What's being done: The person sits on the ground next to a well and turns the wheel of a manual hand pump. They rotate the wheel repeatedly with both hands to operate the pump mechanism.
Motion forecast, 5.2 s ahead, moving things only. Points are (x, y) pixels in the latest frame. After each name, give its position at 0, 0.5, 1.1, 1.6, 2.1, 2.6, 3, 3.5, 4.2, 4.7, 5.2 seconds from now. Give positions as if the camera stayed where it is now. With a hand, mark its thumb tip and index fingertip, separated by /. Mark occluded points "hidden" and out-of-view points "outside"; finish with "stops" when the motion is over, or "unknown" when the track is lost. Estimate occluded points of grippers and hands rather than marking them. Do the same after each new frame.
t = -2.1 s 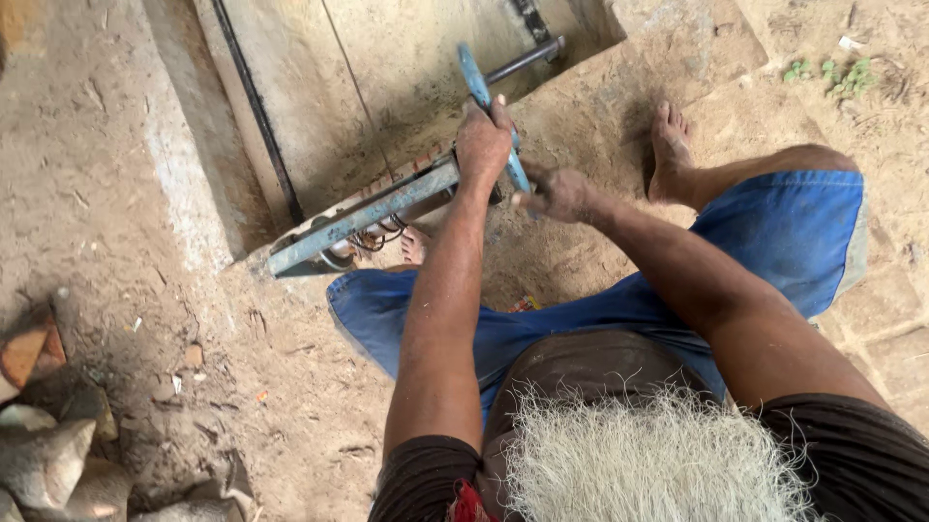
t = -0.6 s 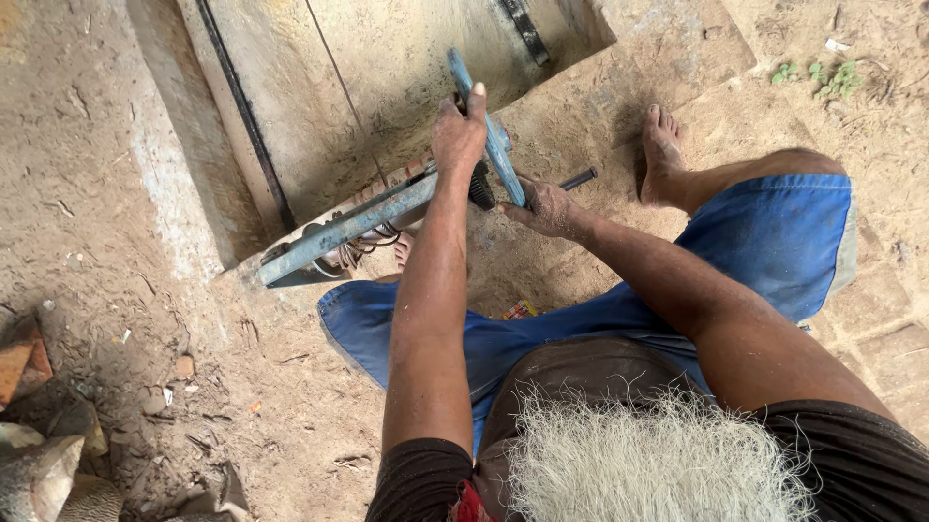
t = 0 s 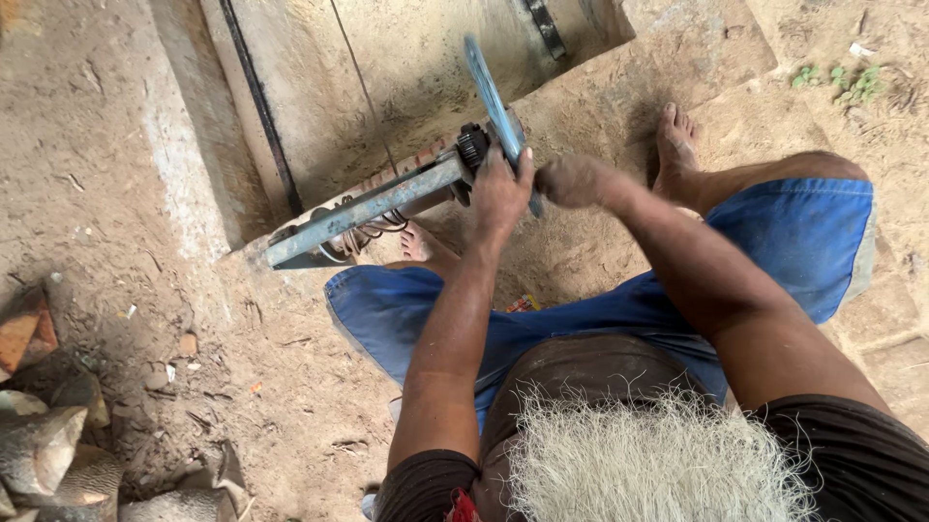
blue metal hand wheel: (502, 125) (504, 114) (505, 117) (498, 120) (479, 125) (483, 137) (488, 144) (500, 128) (477, 118) (488, 113) (497, 115)
left hand: (529, 148)/(495, 139) (548, 188)/(518, 163) (483, 137)/(477, 129) (498, 94)/(490, 115) (518, 152)/(496, 146) (544, 213)/(525, 201) (509, 209)/(485, 185) (506, 62)/(500, 71) (519, 152)/(505, 146) (533, 181)/(512, 160) (523, 199)/(504, 174)
right hand: (543, 192)/(548, 195) (483, 134)/(499, 126) (514, 207)/(521, 173) (515, 214)/(530, 202) (531, 154)/(530, 138) (489, 167)/(497, 152) (510, 183)/(515, 181) (523, 215)/(524, 205) (541, 135)/(539, 127) (492, 156)/(505, 146) (507, 162)/(512, 153)

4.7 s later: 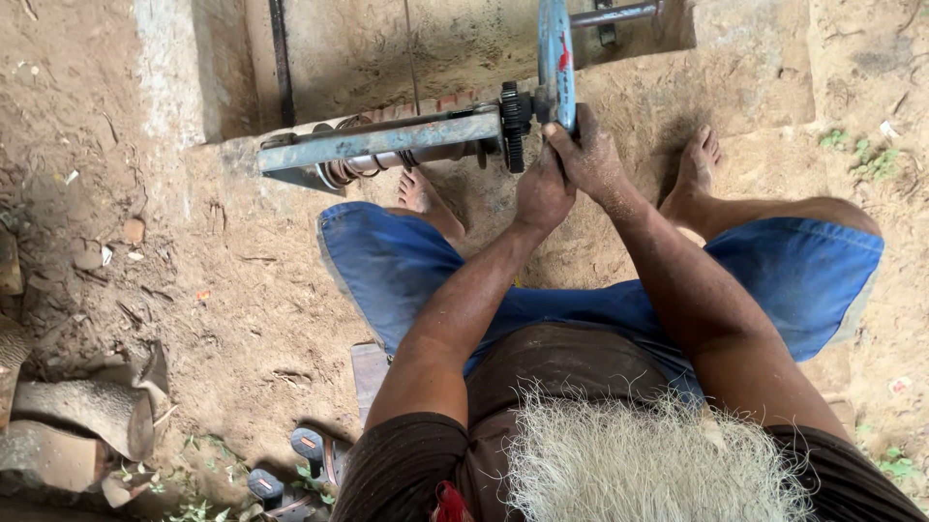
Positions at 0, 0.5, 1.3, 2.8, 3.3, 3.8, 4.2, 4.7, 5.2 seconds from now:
blue metal hand wheel: (556, 80) (560, 85) (558, 89) (620, 110) (578, 89) (586, 78) (572, 78) (558, 73) (559, 78)
left hand: (574, 163)/(560, 135) (557, 178)/(544, 149) (572, 37)/(552, 47) (580, 199)/(570, 167) (569, 188)/(564, 166) (547, 35)/(530, 22) (579, 39)/(563, 61) (594, 122)/(562, 96) (612, 148)/(582, 115)
right hand: (548, 124)/(560, 119) (554, 136)/(559, 129) (550, 177)/(564, 162) (590, 149)/(589, 137) (570, 112)/(578, 120) (567, 187)/(580, 156) (565, 197)/(577, 171) (610, 73)/(606, 78) (582, 66)/(584, 58)

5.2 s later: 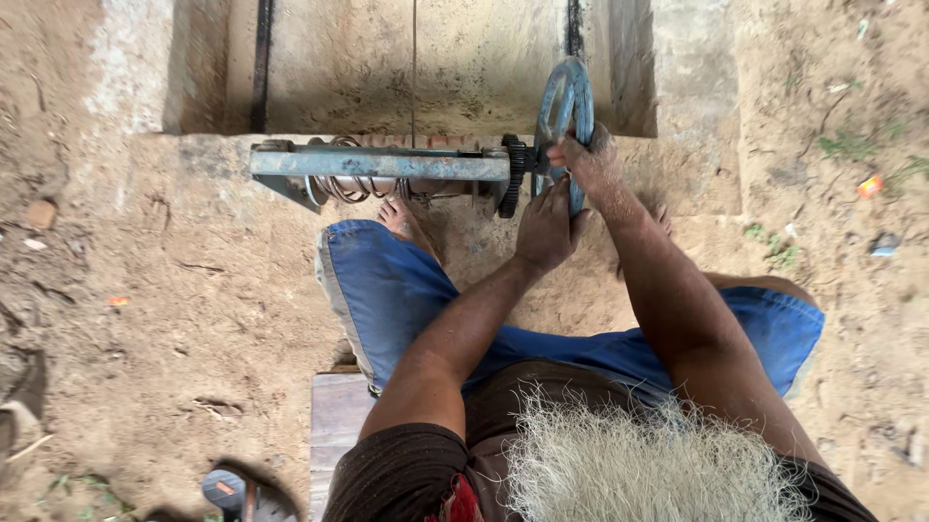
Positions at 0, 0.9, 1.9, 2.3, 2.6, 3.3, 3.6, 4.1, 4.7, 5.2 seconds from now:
left hand: (587, 212)/(562, 178) (584, 107)/(578, 113) (591, 200)/(579, 190) (571, 200)/(570, 212) (550, 171)/(553, 180) (599, 163)/(587, 159) (585, 218)/(570, 196) (545, 225)/(540, 222) (579, 105)/(561, 100) (599, 143)/(585, 139)
right hand: (566, 137)/(567, 130) (560, 217)/(567, 210) (608, 107)/(606, 107) (572, 139)/(567, 146) (565, 188)/(571, 186) (567, 242)/(565, 234) (590, 218)/(586, 213) (567, 140)/(573, 153) (557, 227)/(561, 225) (573, 230)/(565, 212)

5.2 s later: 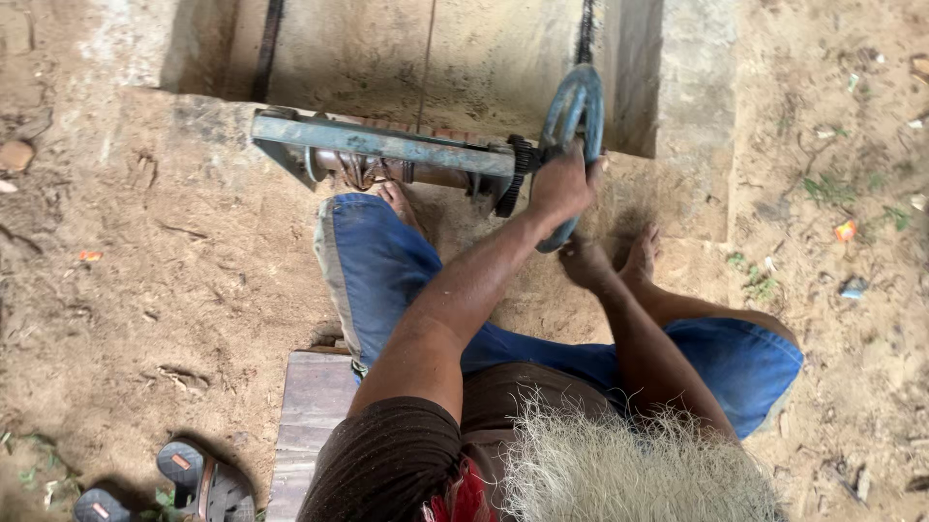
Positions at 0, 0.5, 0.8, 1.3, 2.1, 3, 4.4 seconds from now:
left hand: (599, 161)/(584, 155) (574, 230)/(563, 218) (563, 226)/(553, 215) (537, 173)/(536, 169) (592, 177)/(572, 160) (582, 221)/(567, 188) (534, 195)/(531, 183)
right hand: (560, 242)/(554, 224) (581, 156)/(577, 154) (565, 164)/(555, 168) (543, 227)/(546, 229) (533, 242)/(536, 240) (600, 186)/(590, 186) (558, 203)/(558, 196)

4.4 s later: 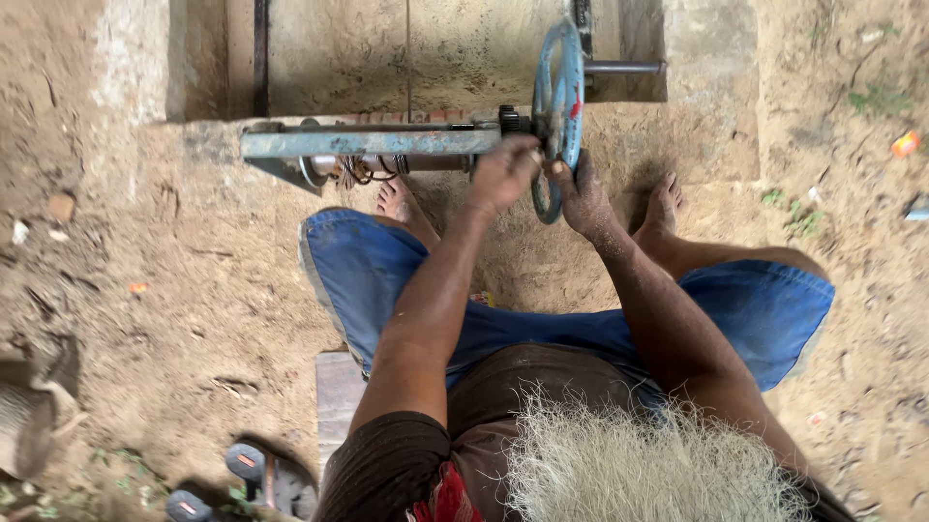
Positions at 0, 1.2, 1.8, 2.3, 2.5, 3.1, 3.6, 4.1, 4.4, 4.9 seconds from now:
blue metal hand wheel: (557, 122) (546, 112) (547, 120) (547, 127) (549, 124) (564, 114) (550, 105) (557, 106) (540, 99) (545, 104)
left hand: (536, 159)/(533, 147) (573, 159)/(544, 122) (531, 151)/(532, 149) (568, 87)/(542, 93) (565, 110)/(540, 97) (560, 199)/(545, 199) (543, 116)/(528, 99) (594, 78)/(573, 83) (577, 139)/(557, 116) (575, 181)/(552, 146)
right hand: (561, 163)/(563, 156) (614, 146)/(611, 156) (540, 188)/(543, 201) (563, 216)/(555, 206) (582, 137)/(582, 141) (552, 133)/(558, 129) (537, 207)/(531, 183) (552, 229)/(536, 209) (588, 149)/(584, 136) (549, 115)/(547, 105)

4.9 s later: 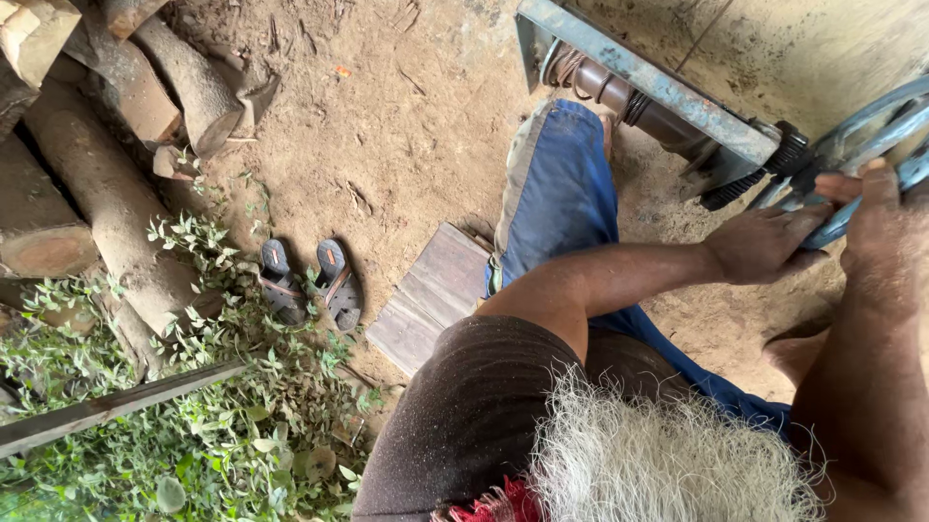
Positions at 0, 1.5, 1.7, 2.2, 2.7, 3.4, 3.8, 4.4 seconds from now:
blue metal hand wheel: (864, 162) (842, 155) (842, 162) (838, 170) (858, 169) (848, 156) (850, 167) (861, 161)
left hand: (822, 256)/(825, 207) (863, 231)/(851, 197) (814, 253)/(802, 233) (787, 217)/(819, 178) outside (853, 224)/(853, 184) (772, 268)/(783, 239) (877, 174)/(891, 114)
right hand: (862, 176)/(862, 166) (842, 260)/(838, 248) (885, 212)/(884, 204) (810, 206)/(798, 213) (785, 239)/(781, 257) (905, 242)/(888, 240) (870, 177)/(853, 204) (768, 238)/(770, 236)

